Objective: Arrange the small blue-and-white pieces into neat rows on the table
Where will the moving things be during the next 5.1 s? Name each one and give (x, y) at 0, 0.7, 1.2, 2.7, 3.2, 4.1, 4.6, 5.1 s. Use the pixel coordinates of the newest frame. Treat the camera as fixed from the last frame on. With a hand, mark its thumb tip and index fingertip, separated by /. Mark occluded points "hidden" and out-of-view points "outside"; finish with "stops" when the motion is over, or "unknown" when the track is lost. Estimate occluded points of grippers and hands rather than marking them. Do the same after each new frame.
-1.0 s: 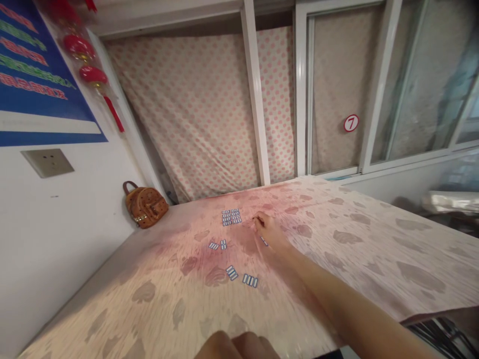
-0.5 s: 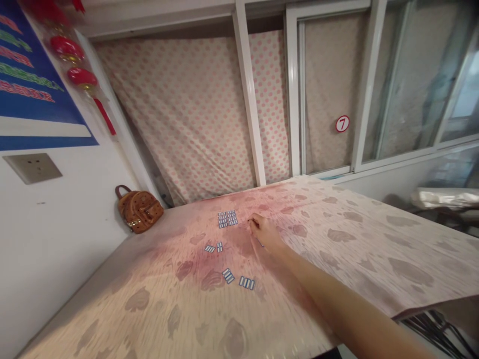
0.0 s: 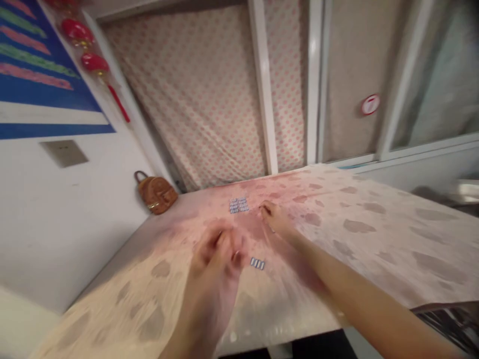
small blue-and-white striped piece: (231, 233) (231, 233) (231, 233) (231, 233) (230, 232) (223, 223) (228, 220) (242, 224)
small blue-and-white striped piece: (271, 232) (271, 232) (271, 232) (271, 232) (266, 229) (265, 230) (263, 229) (246, 228)
left hand: (232, 229)/(231, 220) (241, 221)/(238, 213) (242, 228)/(235, 215) (231, 233)/(229, 229) (232, 233)/(229, 231) (221, 221)/(222, 218) (226, 219)/(228, 218) (244, 219)/(246, 221)
right hand: (263, 211)/(261, 216) (262, 211)/(261, 216) (261, 212)/(260, 217) (272, 228)/(275, 226) (269, 229)/(273, 223) (267, 228)/(271, 224) (268, 226)/(269, 226) (253, 223)/(255, 226)

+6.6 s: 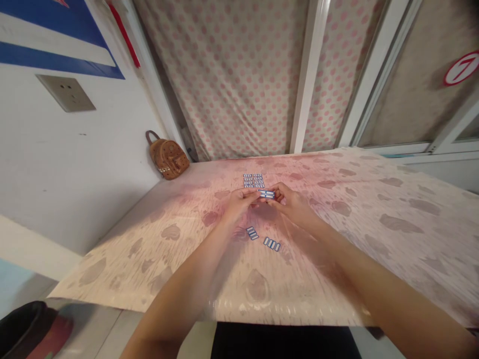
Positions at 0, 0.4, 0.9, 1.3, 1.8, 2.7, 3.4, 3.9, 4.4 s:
small blue-and-white striped piece: (266, 194) (265, 194) (249, 188) (236, 184) (242, 191) (266, 195) (265, 195) (267, 195) (273, 188)
small blue-and-white striped piece: (269, 194) (268, 193) (249, 188) (237, 184) (243, 191) (266, 195) (265, 195) (267, 195) (273, 188)
small blue-and-white striped piece: (235, 209) (235, 209) (235, 209) (235, 209) (235, 209) (235, 209) (263, 193) (266, 195) (274, 188)
small blue-and-white striped piece: (252, 233) (252, 233) (252, 233) (251, 232) (262, 218) stops
left hand: (264, 192)/(264, 192) (264, 192)/(263, 193) (245, 186)/(247, 188) (232, 183)/(234, 184) (240, 189)/(238, 192) (237, 210)/(234, 206) (261, 192)/(259, 187) (262, 193)/(263, 191) (257, 210)/(253, 209)
right hand: (270, 202)/(269, 195) (272, 197)/(272, 198) (270, 232)/(269, 233) (257, 234)/(252, 231) (262, 216)/(263, 215) (272, 195)/(272, 200) (273, 193)/(273, 197) (273, 195)/(272, 198) (280, 189)/(281, 193)

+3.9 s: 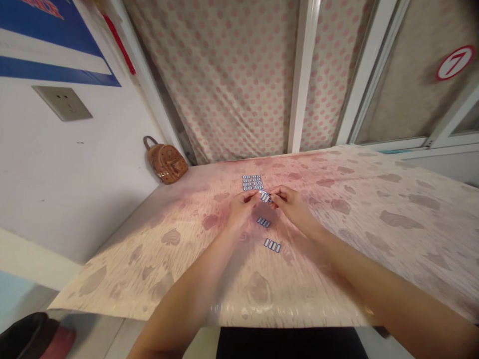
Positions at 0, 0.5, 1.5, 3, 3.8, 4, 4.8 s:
small blue-and-white striped piece: (266, 196) (272, 189) (266, 195) (268, 196) (268, 194) (267, 193) (263, 191)
small blue-and-white striped piece: (266, 196) (272, 189) (266, 195) (268, 196) (268, 194) (267, 193) (263, 191)
small blue-and-white striped piece: (265, 196) (272, 189) (266, 195) (268, 196) (268, 194) (267, 193) (263, 191)
left hand: (261, 194)/(262, 192) (257, 211)/(253, 210) (261, 193)/(260, 193) (261, 193)/(260, 189) (263, 193)/(263, 192) (265, 194)/(264, 194) (257, 191)/(256, 192)
right hand: (272, 196)/(271, 199) (278, 190)/(279, 194) (274, 193)/(273, 197) (265, 203)/(263, 193) (272, 193)/(271, 200) stops

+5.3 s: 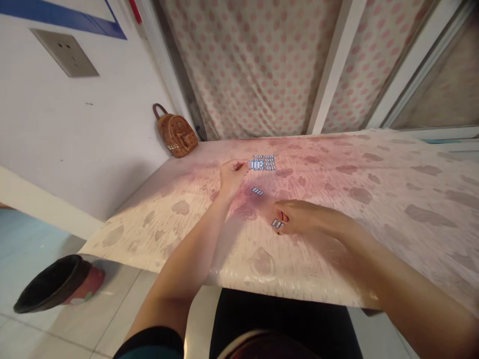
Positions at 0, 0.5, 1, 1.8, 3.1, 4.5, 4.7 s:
small blue-and-white striped piece: (256, 165) (257, 166) (264, 169) (280, 177) (281, 176) (285, 176) (285, 175)
small blue-and-white striped piece: (256, 165) (257, 166) (264, 169) (280, 177) (281, 176) (285, 176) (285, 175)
small blue-and-white striped piece: (256, 165) (257, 166) (264, 169) (280, 177) (281, 176) (285, 176) (285, 175)
small blue-and-white striped piece: (278, 224) (276, 227) (270, 193) (283, 179) (282, 176) (287, 176) (287, 175)
left hand: (250, 164)/(250, 165) (252, 166)/(252, 166) (258, 169)/(259, 170) (278, 176)/(277, 176) (279, 175)/(278, 176) stops
right hand: (282, 230)/(284, 222) (281, 226)/(286, 227) (279, 197)/(276, 200) (290, 178)/(293, 186) (287, 176)/(283, 177) stops

